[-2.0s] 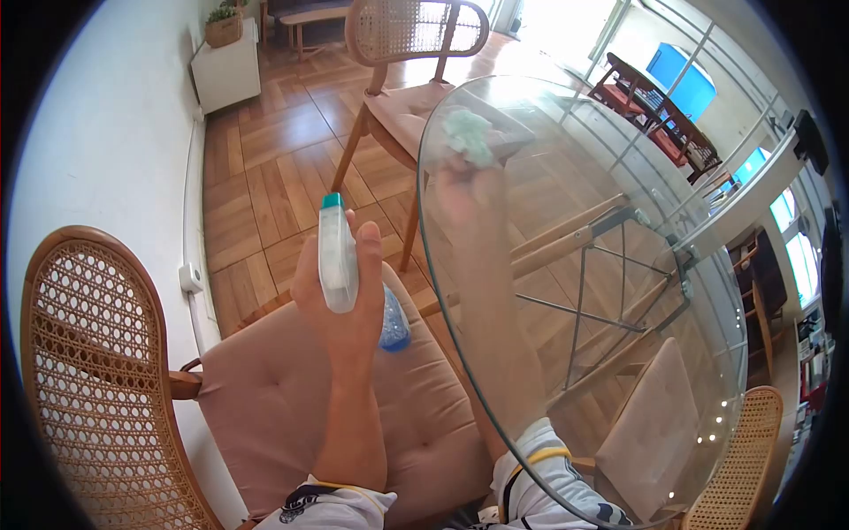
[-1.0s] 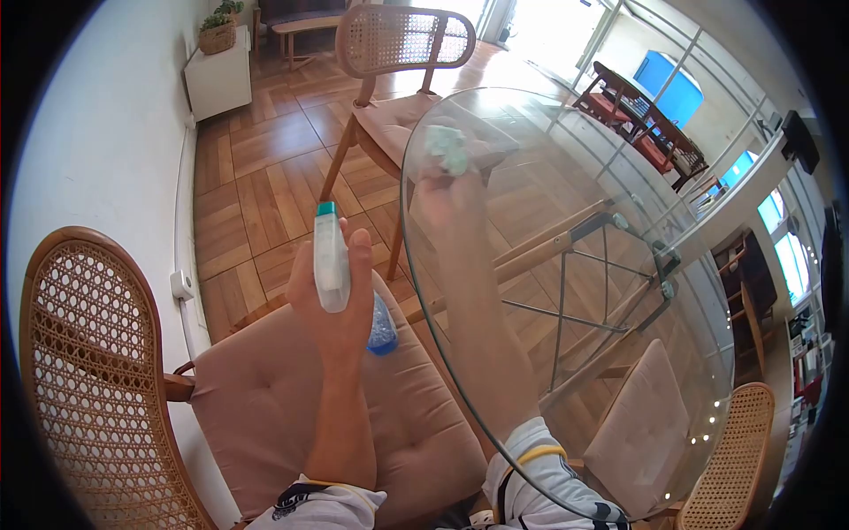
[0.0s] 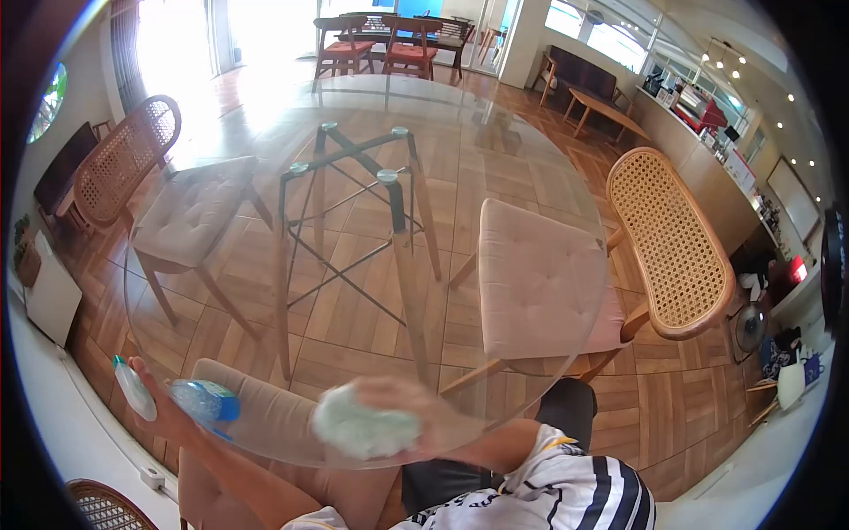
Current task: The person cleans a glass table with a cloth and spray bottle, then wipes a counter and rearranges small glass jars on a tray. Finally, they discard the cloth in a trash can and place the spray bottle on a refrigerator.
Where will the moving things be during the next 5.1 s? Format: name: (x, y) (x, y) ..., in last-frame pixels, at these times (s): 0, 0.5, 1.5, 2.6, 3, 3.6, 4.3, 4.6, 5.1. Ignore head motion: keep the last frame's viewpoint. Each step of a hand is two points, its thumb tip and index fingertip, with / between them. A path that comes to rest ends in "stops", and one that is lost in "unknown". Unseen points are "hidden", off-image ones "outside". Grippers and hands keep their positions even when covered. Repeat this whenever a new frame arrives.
blue spray bottle: (179, 397) (165, 438) hidden hidden hidden (820, 220) (771, 155) (761, 156) (751, 145)
crumpled white cloth: (363, 424) (556, 344) (747, 173) hidden hidden (814, 224) (778, 165) (766, 166) (755, 153)
left hand: (137, 364)/(128, 363) (115, 408)/(107, 414) unknown
right hand: (371, 382)/(338, 389) (562, 325)/(537, 332) (752, 173)/(738, 168) unknown

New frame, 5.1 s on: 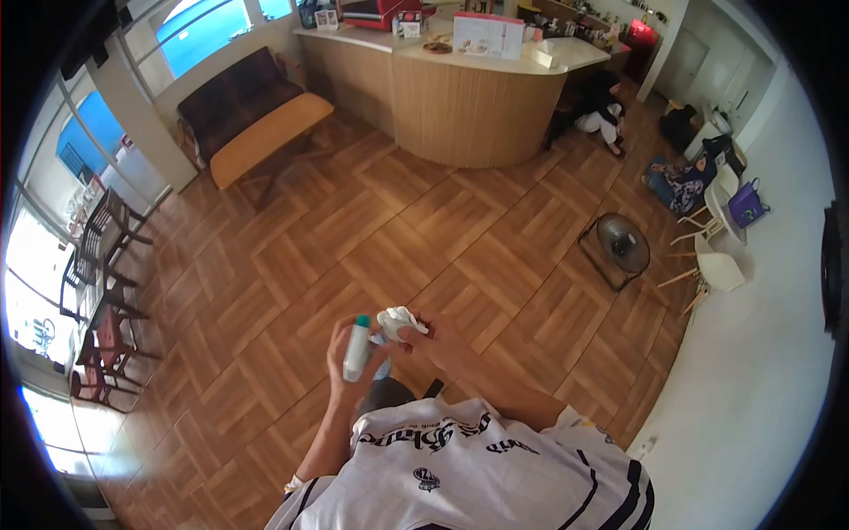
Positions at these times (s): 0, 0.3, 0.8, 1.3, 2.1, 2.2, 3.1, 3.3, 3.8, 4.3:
blue spray bottle: (362, 352) (409, 224) (532, 126) (572, 89) (578, 64) (565, 64) (467, 74) (451, 69) (420, 48) (370, 49)
crumpled white cloth: (401, 322) (437, 211) (541, 136) (583, 94) (601, 82) (589, 77) (521, 64) (509, 63) (442, 58) (403, 34)
left hand: (387, 346)/(373, 329) (425, 219)/(420, 210) (539, 127)/(539, 122) (581, 90)/(580, 88) (584, 66)/(582, 66) (571, 65)/(568, 65) (462, 69)/(454, 73) (447, 65)/(439, 68) (423, 47)/(417, 49) (368, 48)/(363, 51)
right hand: (399, 334)/(394, 322) (440, 210)/(434, 210) (535, 136)/(541, 130) (582, 95)/(581, 93) (601, 80)/(599, 83) (590, 75)/(588, 77) (520, 65)/(519, 65) (511, 63)/(511, 64) (445, 58)/(445, 58) (404, 35)/(404, 33)

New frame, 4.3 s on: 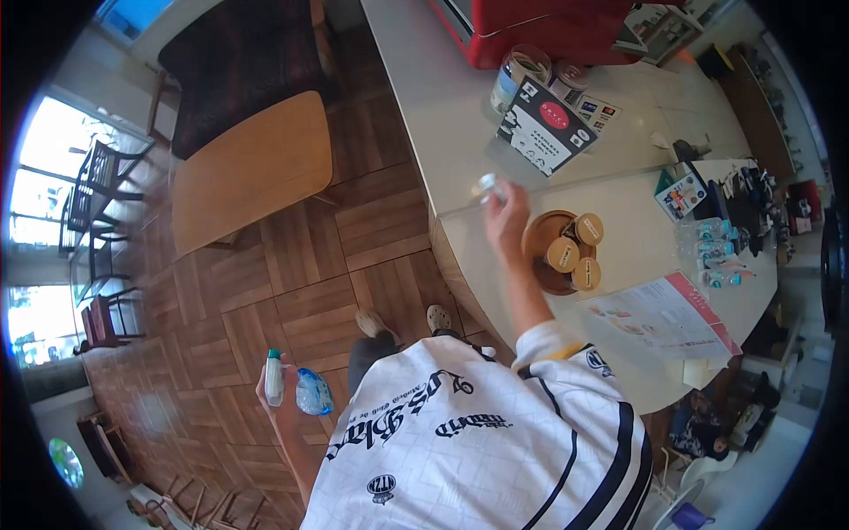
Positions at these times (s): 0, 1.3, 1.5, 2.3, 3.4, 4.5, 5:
blue spray bottle: (297, 387) (229, 125) (224, 112) (244, 138) (523, 523) (700, 470) (746, 422)
crumpled white cloth: (488, 185) (405, 31) (367, 1) (303, 222) outside (706, 521) (748, 455)
left hand: (294, 367)/(286, 358) (236, 111)/(236, 113) (230, 99)/(228, 102) (259, 135)/(264, 128) outside/(537, 526) (702, 469)/(706, 462) (745, 428)/(746, 424)
right hand: (488, 198)/(493, 185) (404, 36)/(407, 34) (373, 4)/(374, 3) (310, 221)/(309, 218) outside (709, 518)/(712, 514) (751, 456)/(750, 451)

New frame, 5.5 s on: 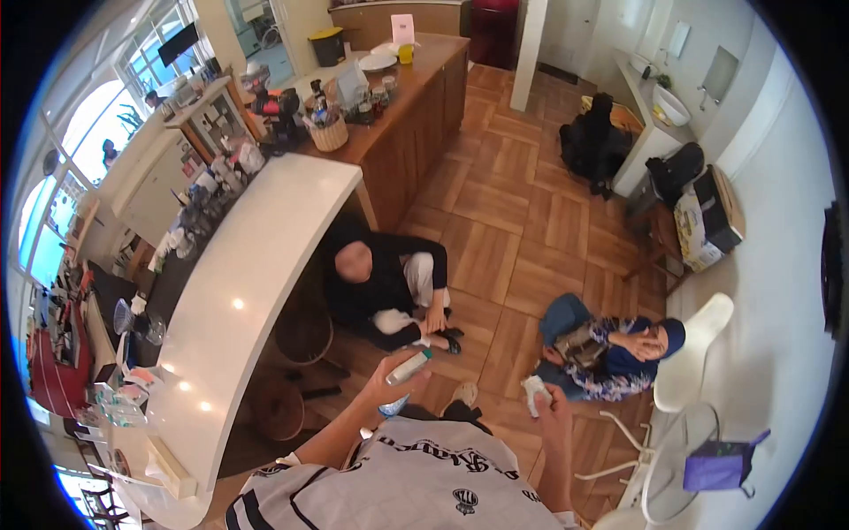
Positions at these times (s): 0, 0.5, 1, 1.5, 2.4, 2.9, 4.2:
blue spray bottle: (402, 380) (448, 223) (511, 89) (471, 63) (413, 49) (400, 48) (397, 62)
crumpled white cloth: (535, 394) (575, 220) (537, 110) hidden hidden hidden hidden
red cup with white rim: hidden (373, 104) (373, 104) (373, 104) (373, 104) (372, 103) (367, 85)
left hand: (427, 376)/(427, 364) (468, 211)/(464, 209) (518, 91)/(511, 83) (465, 64)/(454, 57) (364, 105)/(347, 105) (379, 101)/(363, 101) (350, 92)/(342, 90)
right hand: (535, 395)/(536, 388) (576, 218)/(575, 219) (533, 114)/(532, 105) (474, 66)/(469, 61) (413, 48)/(411, 47) (400, 46)/(397, 46) (401, 63)/(396, 61)

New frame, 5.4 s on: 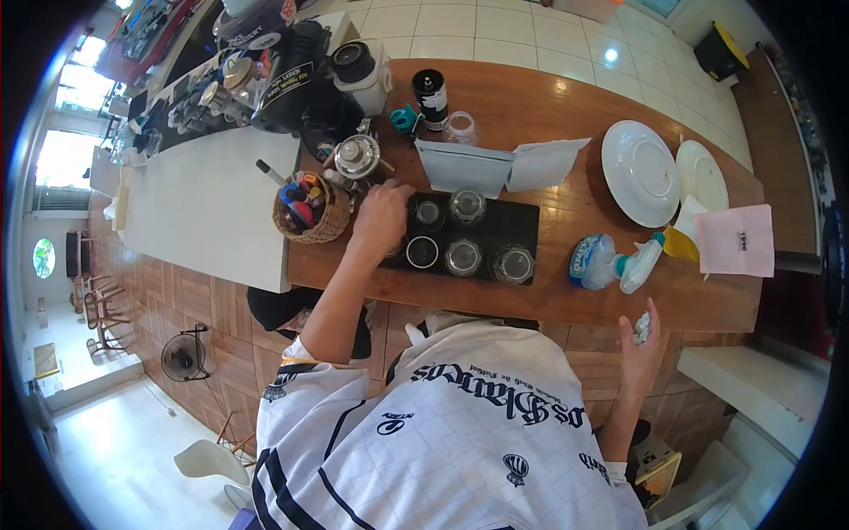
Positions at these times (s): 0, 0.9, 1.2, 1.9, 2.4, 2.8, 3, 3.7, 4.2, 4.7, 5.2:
crumpled white cloth: (642, 327) (576, 326) (545, 254) (547, 263) (548, 269) (546, 274) (546, 272) (556, 217) (562, 172) (546, 266) (559, 284)
faceted glass tumbler: (466, 207) (466, 207) (466, 207) (466, 207) (466, 207) (482, 211) stops
pale blue-grey pouch: (464, 168) (464, 168) (464, 168) (464, 168) (464, 168) (464, 168) (464, 168) (469, 163) (447, 167) stops
left hand: (401, 212)/(410, 190) (479, 223)/(468, 187) (481, 224)/(471, 192) (467, 279)/(472, 239) (483, 267)/(486, 227) (493, 230)/(491, 196) (498, 230)/(496, 195) (440, 164)/(445, 126) (407, 147)/(411, 137) (465, 263)/(464, 211) (395, 236)/(391, 212)
right hand: (625, 320)/(648, 302) (552, 329)/(567, 308) (506, 283)/(530, 245) (509, 273)/(532, 235) (518, 283)/(546, 241) (519, 285)/(549, 248) (518, 283)/(548, 247) (557, 166)/(561, 144) (555, 164)/(560, 153) (522, 269)/(548, 231) (534, 286)/(561, 255)

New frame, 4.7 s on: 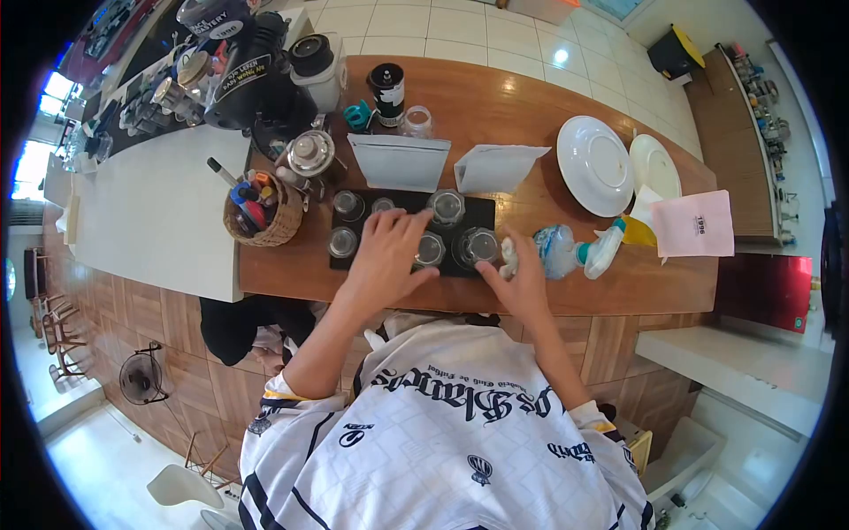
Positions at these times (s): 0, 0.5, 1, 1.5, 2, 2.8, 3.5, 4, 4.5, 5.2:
crumpled white cloth: (508, 257) (523, 274) (505, 282) (504, 272) (519, 276) (511, 270) (498, 263) (502, 261) (501, 262) (501, 271)
left hand: (427, 258)/(426, 204) (353, 233)/(349, 208) (347, 260)/(333, 222) (358, 266)/(341, 223) (389, 265)/(374, 229) (355, 268)/(328, 227) (427, 294)/(398, 254) (434, 295)/(404, 257) (441, 267)/(422, 229) (388, 264)/(370, 228)
right hand: (484, 262)/(509, 222) (497, 277)/(522, 245) (483, 283)/(497, 255) (483, 272)/(496, 245) (498, 276)/(511, 250) (488, 275)/(506, 242) (470, 272)/(498, 233) (470, 271)/(494, 234) (468, 271)/(490, 230) (471, 284)/(504, 239)

